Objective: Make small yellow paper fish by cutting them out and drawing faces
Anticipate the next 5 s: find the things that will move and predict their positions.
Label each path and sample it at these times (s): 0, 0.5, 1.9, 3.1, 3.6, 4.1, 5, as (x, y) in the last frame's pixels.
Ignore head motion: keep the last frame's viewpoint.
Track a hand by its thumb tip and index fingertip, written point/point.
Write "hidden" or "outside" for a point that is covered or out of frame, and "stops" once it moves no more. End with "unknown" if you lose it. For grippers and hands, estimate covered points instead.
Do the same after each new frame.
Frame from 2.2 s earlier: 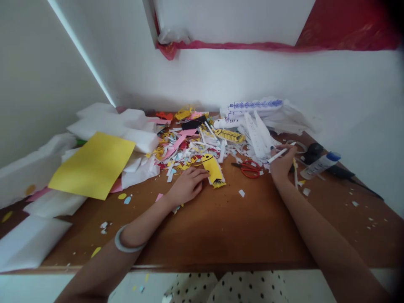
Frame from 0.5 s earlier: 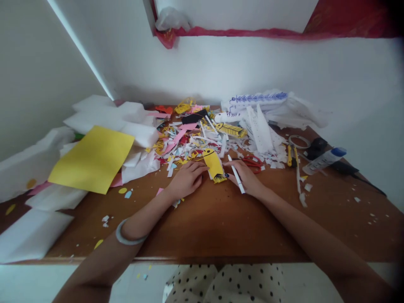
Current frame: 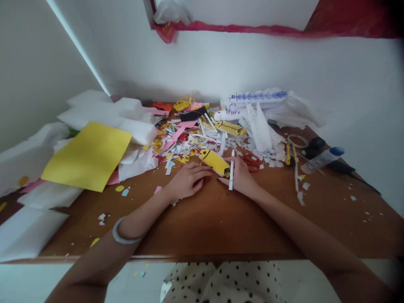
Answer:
yellow paper and foam fish: (215, 162) (214, 169) (228, 155) (216, 168) (215, 166) (214, 165) (211, 165)
white marker pen: (232, 170) (235, 172) (247, 164) hidden (242, 169) (247, 167) (253, 167)
left hand: (202, 180)/(213, 176) (203, 177)/(201, 154) (200, 178)/(204, 177) (204, 179)/(202, 155) (200, 174)/(200, 159) (201, 174)/(200, 159) (201, 172)/(197, 160)
right hand: (221, 178)/(225, 161) (228, 178)/(229, 164) (238, 168)/(244, 154) unknown

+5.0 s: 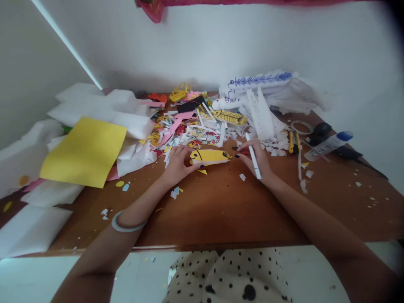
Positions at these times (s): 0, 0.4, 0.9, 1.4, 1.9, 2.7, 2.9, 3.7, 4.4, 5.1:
yellow paper and foam fish: (210, 157) (210, 158) (212, 165) (224, 159) (219, 165) (213, 160) (206, 151) (189, 159) (202, 163) (212, 166)
white marker pen: (253, 157) (238, 160) (226, 168) (243, 164) (247, 164) (235, 166) (245, 161) (252, 163) (252, 162) (254, 158)
left hand: (200, 164)/(195, 152) (201, 166)/(198, 150) (211, 174)/(208, 156) (210, 173)/(204, 146) (210, 174)/(209, 155) (201, 166)/(202, 149) (199, 161)/(194, 144) (197, 172)/(196, 146) unknown
right hand: (238, 154)/(242, 150) (226, 170)/(230, 150) (218, 172)/(217, 162) (225, 173)/(238, 158) (226, 179)/(237, 154) (233, 167)/(232, 160) (238, 164)/(241, 153) (240, 160)/(238, 152) (241, 158)/(240, 150) (238, 154)/(234, 152)

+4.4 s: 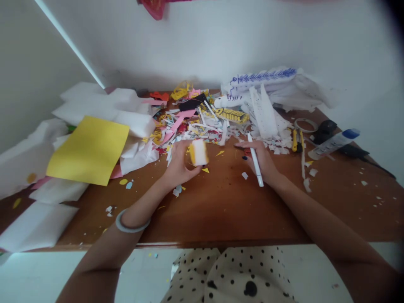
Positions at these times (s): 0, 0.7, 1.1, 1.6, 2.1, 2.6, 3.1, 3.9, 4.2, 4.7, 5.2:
yellow paper and foam fish: (204, 161) (214, 164) (215, 166) (216, 168) (215, 170) (198, 152) (205, 159) (214, 161) stops
white marker pen: (255, 160) (256, 156) (254, 160) (253, 158) (252, 159) (261, 151) (263, 150) stops
right hand: (243, 156)/(242, 148) (240, 153)/(236, 151) (235, 158)/(233, 157) (235, 156)/(236, 162) (234, 158)/(236, 161) (247, 148)/(248, 150) (249, 146)/(248, 146) (252, 144)/(250, 144) stops

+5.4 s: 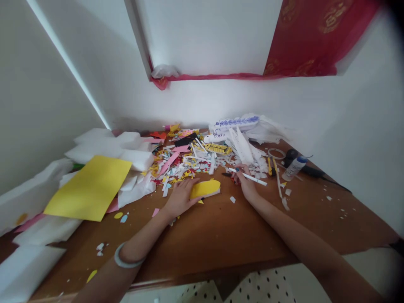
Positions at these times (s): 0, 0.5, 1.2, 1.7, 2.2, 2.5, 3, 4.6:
yellow paper and foam fish: (205, 189) (206, 190) (206, 189) (206, 190) (207, 190) (206, 189) (205, 191) (198, 178)
white marker pen: (246, 176) (244, 183) (245, 182) (246, 193) (239, 186) (245, 186) (241, 181) (243, 174)
left hand: (201, 197)/(200, 181) (200, 196)/(200, 183) (202, 198)/(200, 182) (201, 200)/(201, 184) (200, 198)/(201, 183) (200, 198)/(199, 182) (199, 200)/(199, 184) (194, 187)/(190, 175)
right hand: (237, 170)/(235, 169) (233, 175)/(231, 172) (236, 177)/(234, 171) (235, 184)/(233, 178) (229, 179)/(226, 175) (232, 175)/(226, 176) (227, 175)/(224, 173) (230, 172)/(228, 174)

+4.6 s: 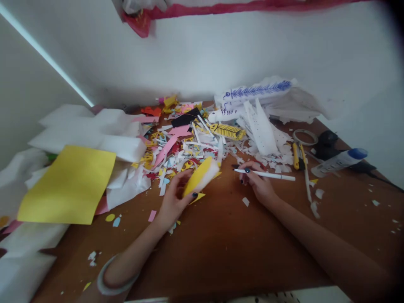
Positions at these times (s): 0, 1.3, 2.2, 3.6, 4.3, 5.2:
yellow paper and foam fish: (201, 178) hidden (209, 191) (212, 195) (185, 184) (211, 197)
white marker pen: (264, 174) (245, 202) (274, 162) (255, 185) (260, 169) (252, 179)
right hand: (245, 170)/(242, 171) (224, 193)/(231, 191) (273, 152)/(278, 153) (235, 180)/(232, 178) (251, 166)/(253, 169) (231, 182)/(235, 184)

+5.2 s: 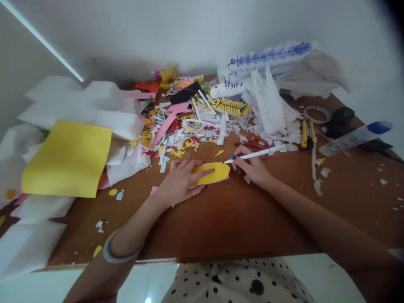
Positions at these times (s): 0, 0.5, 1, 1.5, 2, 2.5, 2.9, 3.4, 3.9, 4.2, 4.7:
right hand: (231, 157)/(236, 161) (230, 158)/(234, 162) (230, 158)/(233, 162) (229, 159)/(232, 162) (229, 160)/(232, 162) (228, 161)/(231, 163) (229, 160)/(232, 163) (229, 161)/(231, 163) (228, 163)/(232, 165) (228, 162)/(231, 165) (228, 164)/(231, 169)

